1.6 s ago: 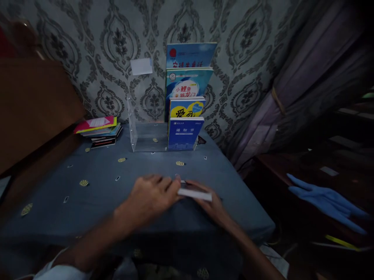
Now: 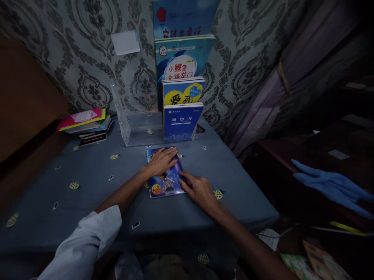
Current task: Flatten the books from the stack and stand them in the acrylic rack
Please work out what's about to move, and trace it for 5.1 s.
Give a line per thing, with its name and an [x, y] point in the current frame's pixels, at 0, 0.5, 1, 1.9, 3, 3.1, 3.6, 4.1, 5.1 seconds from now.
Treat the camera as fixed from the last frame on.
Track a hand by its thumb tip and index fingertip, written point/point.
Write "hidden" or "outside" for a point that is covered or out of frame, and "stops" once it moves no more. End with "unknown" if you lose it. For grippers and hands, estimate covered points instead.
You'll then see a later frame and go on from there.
left hand: [177, 160]/[179, 152] [157, 161]/[158, 152] [155, 161]/[157, 152] [171, 164]/[172, 152] [184, 207]/[197, 191] [184, 206]/[196, 191] [160, 165]/[161, 153] [153, 194]/[158, 175] [157, 222]/[162, 202]
right hand: [180, 179]/[177, 173] [181, 178]/[178, 173] [159, 162]/[153, 154] [174, 144]/[167, 142] [172, 145]/[166, 144] [172, 145]/[166, 144] [171, 147]/[165, 146] [169, 149]/[165, 146] [156, 189]/[153, 172]

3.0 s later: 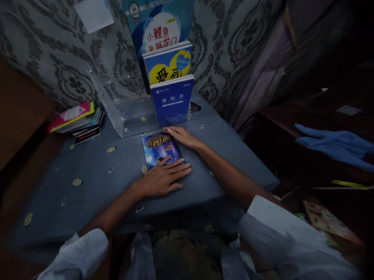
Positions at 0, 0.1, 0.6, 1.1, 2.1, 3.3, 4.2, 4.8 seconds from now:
left hand: [183, 187]/[194, 170] [183, 187]/[194, 170] [156, 151]/[156, 139] [152, 180]/[155, 161] [158, 205]/[162, 185] [152, 153]/[153, 142] [150, 150]/[150, 141] [154, 148]/[153, 139]
right hand: [165, 128]/[160, 129] [165, 129]/[160, 130] [165, 131]/[159, 131] [164, 133]/[159, 131] [153, 175]/[150, 159] [156, 144]/[156, 135] [166, 138]/[160, 132] [163, 141]/[160, 135]

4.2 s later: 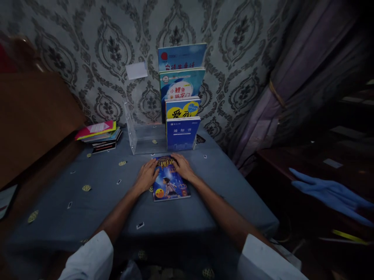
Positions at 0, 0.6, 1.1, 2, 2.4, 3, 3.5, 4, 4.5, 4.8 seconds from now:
left hand: [158, 169]/[159, 161] [161, 168]/[161, 160] [168, 166]/[169, 159] [174, 163]/[179, 156] [174, 164]/[180, 159] [175, 167]/[180, 161] [176, 171]/[182, 165] [177, 178]/[185, 172] [180, 193]/[189, 185] [180, 207]/[188, 191]
right hand: [173, 161]/[168, 155] [170, 163]/[168, 157] [171, 164]/[168, 158] [176, 169]/[172, 162] [176, 170]/[172, 164] [178, 173]/[172, 167] [179, 177]/[174, 170] [182, 185]/[176, 177] [189, 203]/[180, 191] [192, 209]/[182, 195]

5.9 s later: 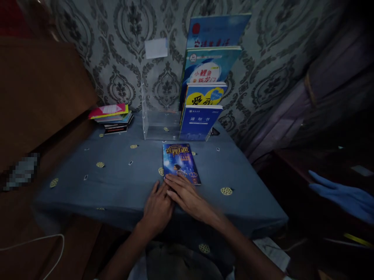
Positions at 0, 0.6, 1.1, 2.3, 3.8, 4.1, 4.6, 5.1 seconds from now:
left hand: [172, 197]/[178, 186] [175, 196]/[178, 182] [174, 195]/[177, 182] [172, 191]/[175, 180] [174, 156]/[172, 148] [174, 156]/[173, 148] [176, 158]/[178, 150] [181, 165]/[187, 156]
right hand: [168, 193]/[162, 179] [166, 156]/[161, 151] [171, 154]/[170, 146] [187, 173]/[185, 162] [183, 149]/[181, 144] [184, 149]/[181, 144] [186, 151]/[181, 145] [188, 150]/[181, 145]

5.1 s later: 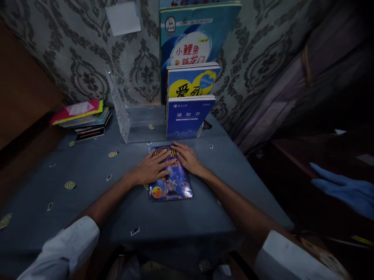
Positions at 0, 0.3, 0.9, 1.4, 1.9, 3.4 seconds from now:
left hand: [169, 172]/[176, 160] [173, 182]/[181, 167] [186, 206]/[197, 189] [186, 205]/[197, 189] [186, 201]/[194, 183] [158, 142]/[159, 144]
right hand: [176, 152]/[169, 146] [177, 152]/[169, 146] [178, 152]/[169, 146] [177, 153]/[169, 147] [176, 154]/[170, 147] [168, 172]/[172, 144]

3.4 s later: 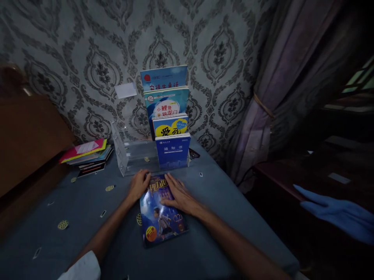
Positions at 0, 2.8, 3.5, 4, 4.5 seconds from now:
blue-purple paperback with gold title: [162, 208] [172, 153] [174, 148] [173, 152] [174, 152]
left hand: [151, 173]/[152, 175] [159, 161]/[156, 151] [162, 153]/[159, 147] [163, 156]/[156, 147] [162, 155]/[156, 145]

